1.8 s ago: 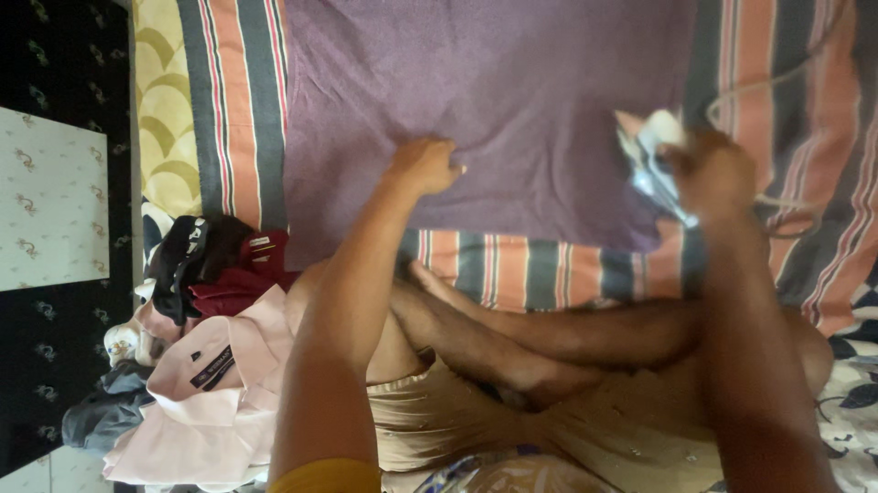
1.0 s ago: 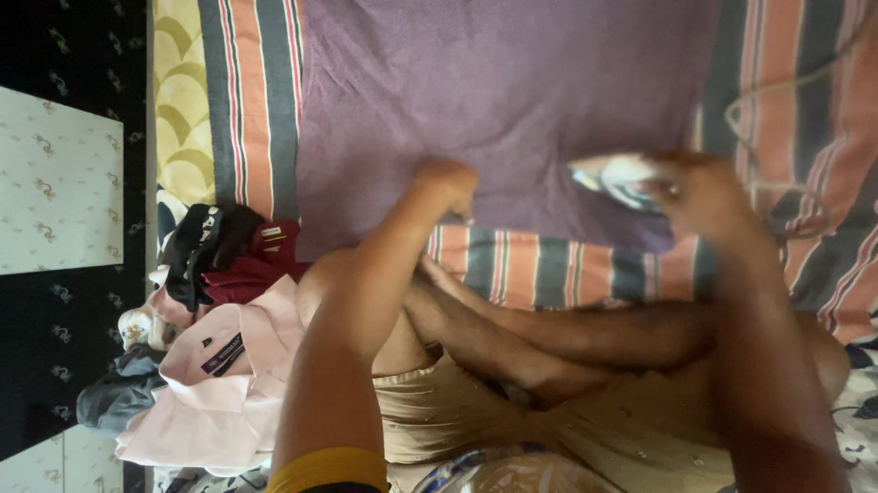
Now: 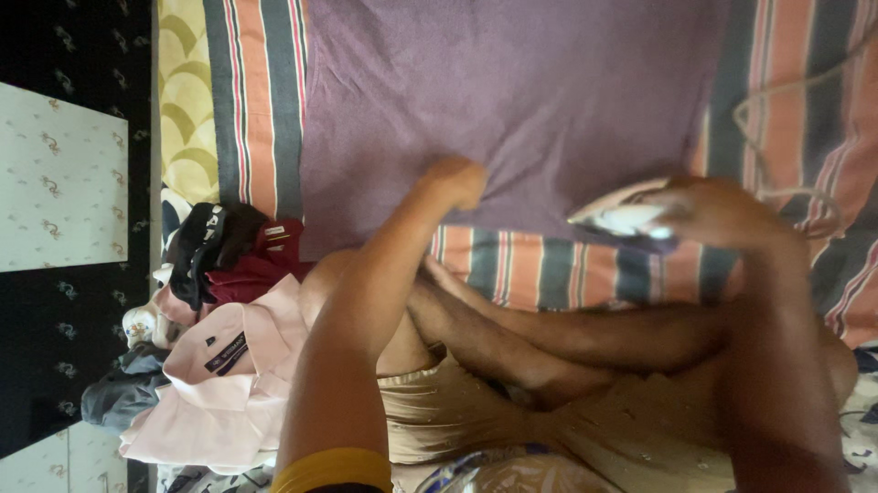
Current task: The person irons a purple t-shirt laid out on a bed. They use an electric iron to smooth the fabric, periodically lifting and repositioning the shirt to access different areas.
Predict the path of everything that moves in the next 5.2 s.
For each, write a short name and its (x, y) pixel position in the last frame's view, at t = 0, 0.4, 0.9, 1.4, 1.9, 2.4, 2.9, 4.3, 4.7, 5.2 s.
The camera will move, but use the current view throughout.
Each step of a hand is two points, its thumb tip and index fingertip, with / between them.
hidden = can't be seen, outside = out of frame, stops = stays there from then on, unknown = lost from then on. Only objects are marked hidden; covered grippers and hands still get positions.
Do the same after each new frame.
white electric iron: (631, 212) (629, 204) (603, 178) (625, 163) (602, 207) (587, 202) (586, 188) (601, 203) (654, 167) (599, 201)
right hand: (655, 226)/(645, 215) (647, 212)/(644, 197) (612, 181)/(636, 176) (632, 165)/(649, 144) (616, 219)/(606, 201) (592, 220)/(589, 199) (577, 186)/(585, 169) (615, 214)/(624, 204) (652, 146)/(678, 132) (616, 210)/(608, 187)

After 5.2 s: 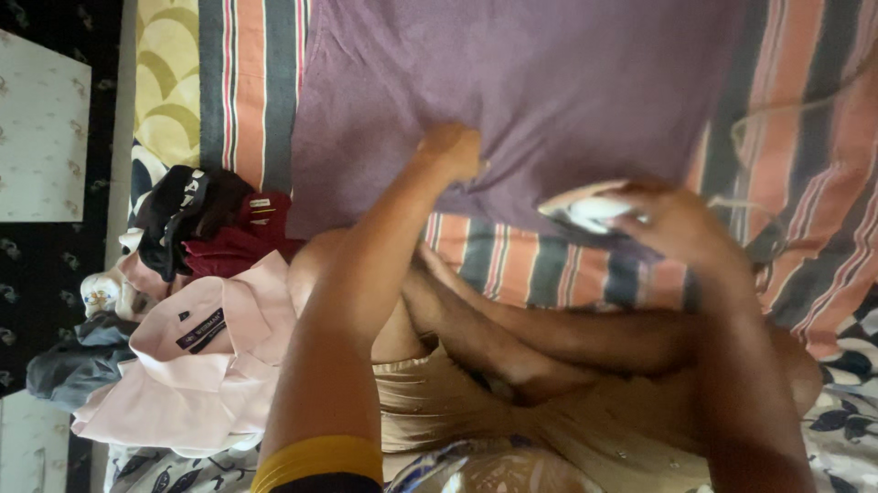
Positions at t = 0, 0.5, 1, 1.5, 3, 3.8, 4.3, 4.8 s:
white electric iron: (598, 210) (623, 161) (605, 140) (579, 138) (692, 101) (697, 212) (624, 217) (610, 199)
right hand: (615, 220)/(608, 197) (621, 145)/(645, 123) (608, 127)/(627, 113) (580, 127)/(594, 102) (704, 84)/(719, 92) (704, 204)/(719, 189) (649, 229)/(638, 199) (621, 196)/(626, 167)

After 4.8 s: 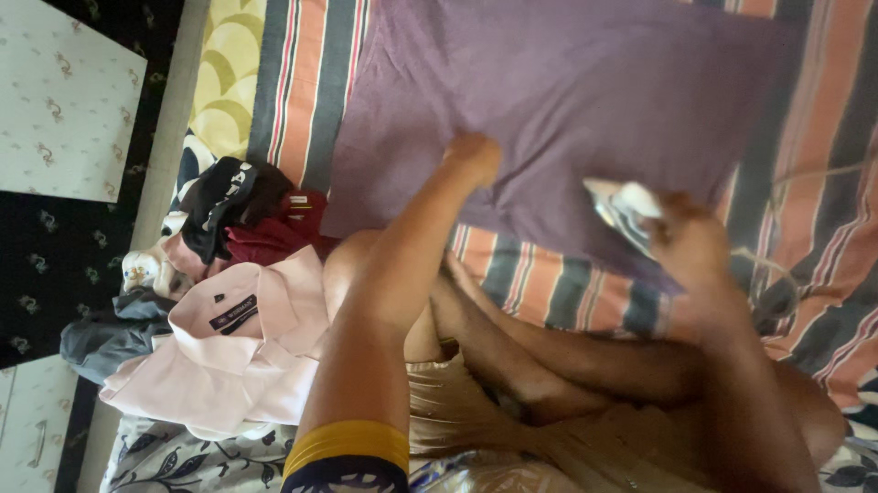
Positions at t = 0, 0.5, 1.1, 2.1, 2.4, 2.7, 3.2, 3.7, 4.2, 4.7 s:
white electric iron: (628, 216) (595, 227) (584, 234) (580, 215) (574, 221) (563, 222) (562, 224) (535, 179) (560, 110) (648, 63)
left hand: (493, 173)/(484, 156) (493, 175)/(482, 153) (497, 177)/(480, 149) (460, 148)/(431, 113) (370, 146)/(327, 123) (360, 155)/(338, 156) (347, 156)/(327, 157) (342, 156)/(324, 157) (337, 159)/(323, 159) (334, 158)/(323, 156)
right hand: (639, 213)/(645, 187) (610, 232)/(612, 204) (598, 243)/(597, 217) (592, 221)/(599, 197) (590, 227)/(595, 197) (581, 229)/(581, 200) (581, 234)/(580, 208) (553, 183)/(556, 157) (580, 104)/(589, 85) (672, 36)/(688, 36)

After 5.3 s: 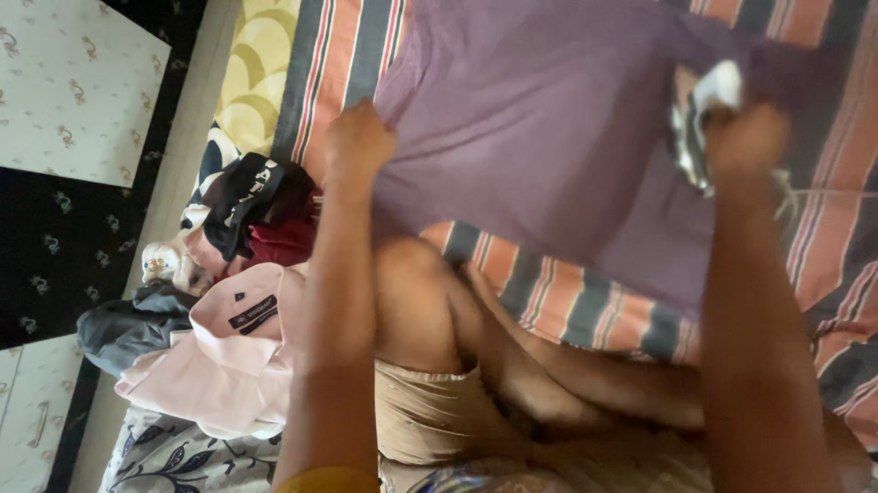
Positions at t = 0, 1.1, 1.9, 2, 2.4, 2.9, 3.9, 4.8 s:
white electric iron: (700, 123) (666, 254) (577, 187) (564, 173) (564, 99) (630, 44) (705, 141) (660, 236)
purple t-shirt: (583, 130) (577, 138) (577, 110) (579, 113) (581, 120) (578, 123) (585, 125) (579, 122)
left hand: (385, 126)/(368, 111) (526, 181)/(510, 159) (415, 83)/(394, 64) (411, 78)/(398, 70) (412, 74)/(400, 73) (413, 78)/(402, 77) (419, 75)/(404, 69) (511, 112)/(494, 96)
right hand: (722, 102)/(742, 108) (686, 264)/(684, 243) (599, 191)/(597, 167) (585, 177)/(588, 149) (583, 97)/(596, 75) (661, 33)/(669, 18) (724, 122)/(743, 135) (675, 240)/(689, 222)

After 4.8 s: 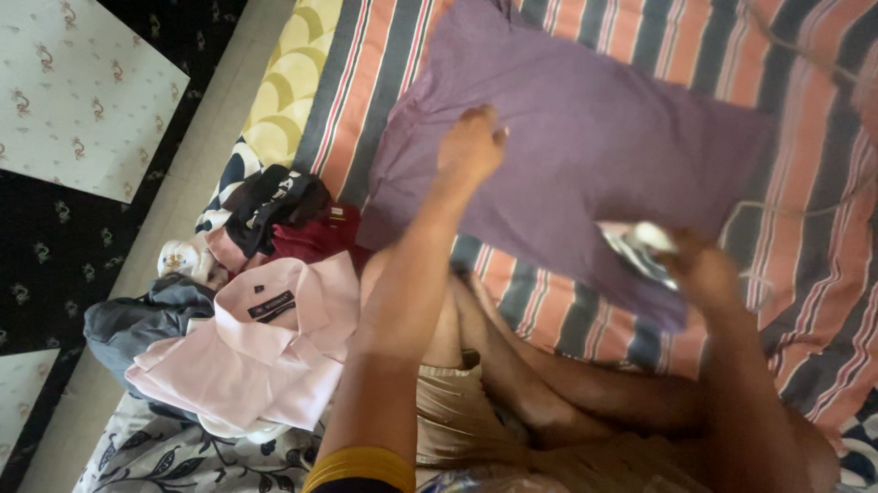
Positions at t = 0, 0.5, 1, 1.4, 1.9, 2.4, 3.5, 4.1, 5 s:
white electric iron: (642, 251) (596, 243) (502, 229) (540, 207) (606, 196) (617, 240) (661, 269) (863, 230) (823, 274)
left hand: (506, 130)/(491, 116) (505, 115)/(489, 99) (502, 108)/(487, 94) (500, 107)/(484, 91) (505, 107)/(488, 93) (510, 109)/(494, 88) (514, 125)/(502, 107) (518, 137)/(502, 115) (521, 142)/(505, 119)
right hand: (655, 253)/(667, 238) (617, 245)/(620, 223) (516, 232)/(512, 210) (556, 212)/(564, 189) (623, 194)/(638, 179) (637, 240)/(643, 216) (678, 270)/(688, 250) (850, 252)/outside (818, 285)/(825, 289)

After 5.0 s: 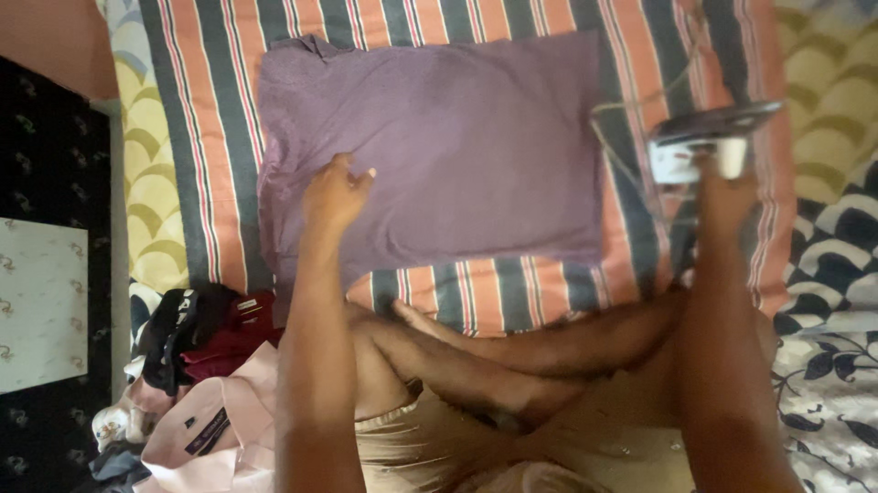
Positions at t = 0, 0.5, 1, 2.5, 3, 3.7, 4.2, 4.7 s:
white electric iron: (705, 145) (696, 142) (684, 137) stops
purple t-shirt: (436, 153) (436, 153) (436, 153) (448, 180) (461, 187) (460, 208) (449, 197) (443, 194)
left hand: (372, 174)/(350, 159) (370, 176)/(347, 158) (396, 195)/(376, 186) (343, 278)/(333, 272) (341, 183)/(321, 173) (272, 210)/(268, 214) (315, 94)/(296, 100) (350, 72)/(334, 67)
right hand: (704, 159)/(713, 158) (692, 159)/(721, 154) (546, 244)/(563, 205) (535, 266)/(537, 262) (548, 164)/(552, 156) (586, 95)/(606, 90) (485, 109)/(490, 90) (462, 117)/(470, 89)

